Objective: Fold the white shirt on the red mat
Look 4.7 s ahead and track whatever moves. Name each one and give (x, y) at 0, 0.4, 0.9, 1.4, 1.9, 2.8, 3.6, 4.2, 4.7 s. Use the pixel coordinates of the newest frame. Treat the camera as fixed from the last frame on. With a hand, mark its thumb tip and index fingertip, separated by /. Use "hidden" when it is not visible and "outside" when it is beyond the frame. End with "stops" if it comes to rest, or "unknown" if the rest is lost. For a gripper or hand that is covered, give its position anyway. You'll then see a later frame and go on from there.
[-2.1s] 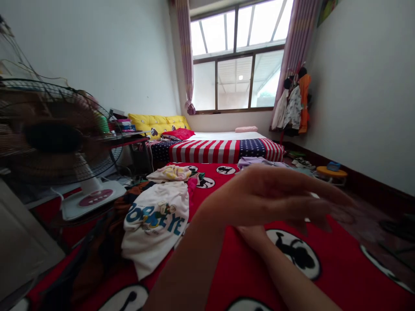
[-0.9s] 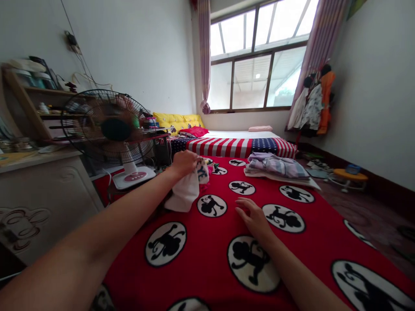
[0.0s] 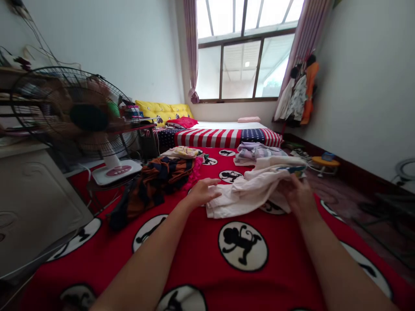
white Popeye T-shirt: (256, 187) (249, 190) (237, 194) (237, 190) (228, 200) (228, 208) (220, 194) (230, 198) (236, 204)
left hand: (221, 193)/(221, 180) (225, 199)/(227, 196) (188, 165)/(187, 165) (227, 194)/(225, 193) (215, 178)/(211, 178) (234, 199)/(232, 184) (202, 163)/(211, 166) (203, 171)/(199, 161) (227, 204)/(226, 198)
right hand: (285, 174)/(289, 170) (264, 190)/(272, 178) (278, 182)/(278, 168) (236, 207)/(228, 201) (247, 189)/(245, 185) (241, 193)/(231, 182) (252, 191)/(247, 188) (258, 190)/(266, 178) (272, 180)/(269, 179)

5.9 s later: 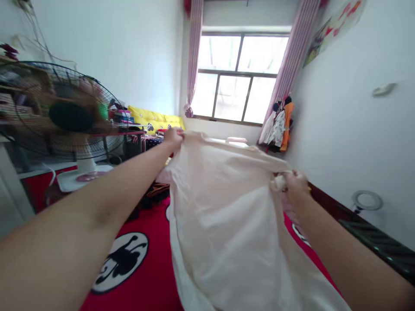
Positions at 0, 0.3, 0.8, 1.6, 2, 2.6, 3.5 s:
white Popeye T-shirt: (230, 220) (233, 244) (236, 247) (223, 245) (231, 248) (235, 250) (232, 253)
left hand: (187, 136)/(184, 135) (196, 194)/(199, 189) (171, 240)/(183, 246) (188, 211)/(195, 214) (217, 252)/(225, 238) (230, 279)/(231, 279) (213, 218)/(211, 206)
right hand: (280, 172)/(285, 166) (271, 228)/(268, 218) (294, 258)/(281, 238) (270, 230)/(273, 229) (267, 218)/(278, 213) (273, 224)/(267, 220) (285, 221)/(285, 220)

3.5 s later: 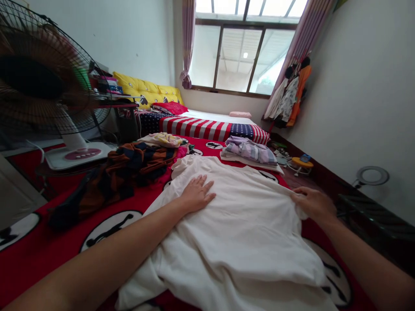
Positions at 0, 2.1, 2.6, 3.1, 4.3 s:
white Popeye T-shirt: (233, 226) (214, 215) (217, 212) (221, 213) (227, 216)
left hand: (215, 194)/(212, 183) (172, 150)/(167, 147) (210, 160)/(207, 155) (211, 158)/(210, 153) (221, 193)/(221, 182)
right hand: (291, 197)/(291, 196) (237, 179)/(238, 174) (255, 170)/(261, 165) (255, 172)/(263, 166) (275, 186)/(275, 184)

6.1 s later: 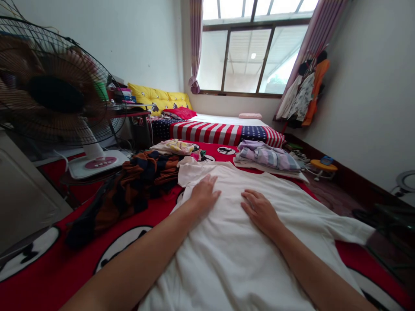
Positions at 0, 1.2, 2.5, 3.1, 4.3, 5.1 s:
white Popeye T-shirt: (237, 233) (235, 236) (234, 245) (265, 234) (259, 222) (254, 218)
left hand: (220, 190)/(217, 176) (217, 158)/(216, 153) (177, 213)/(168, 220) (254, 242)/(244, 248) (240, 204)/(236, 191) (240, 203)/(237, 190)
right hand: (243, 202)/(241, 195) (243, 202)/(241, 195) (245, 168)/(243, 167) (255, 187)/(259, 183) (249, 177)/(252, 179) (230, 162)/(232, 161)

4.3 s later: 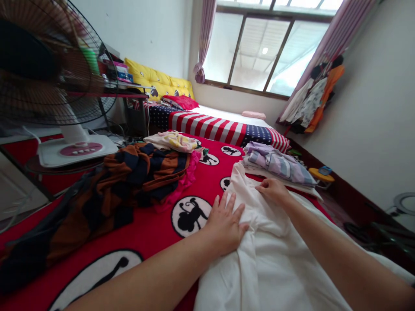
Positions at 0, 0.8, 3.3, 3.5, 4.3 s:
white Popeye T-shirt: (269, 246) (263, 240) (284, 286) (278, 289) (276, 283)
left hand: (250, 224)/(244, 204) (250, 224)/(245, 204) (245, 222)/(244, 206) (245, 222)/(244, 206) (253, 213)/(256, 201)
right hand: (257, 186)/(260, 189) (236, 165)/(238, 165) unknown

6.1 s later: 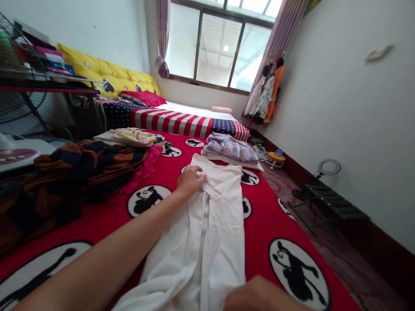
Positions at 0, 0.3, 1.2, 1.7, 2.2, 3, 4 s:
white Popeye T-shirt: (207, 232) (209, 225) (212, 224) (211, 222) (211, 222) (210, 225) (203, 247)
left hand: (203, 174)/(202, 172) (203, 176)/(203, 173) (197, 180)/(205, 175) (197, 180)/(204, 174) (211, 185)/(206, 182) (204, 188)/(208, 185) (205, 196)/(207, 180)
right hand: (225, 306)/(226, 302) (240, 173)/(240, 170) (235, 168)/(238, 170) (205, 168)/(206, 168) (207, 165)/(207, 168) (207, 166)/(208, 165) (242, 212)/(239, 197)

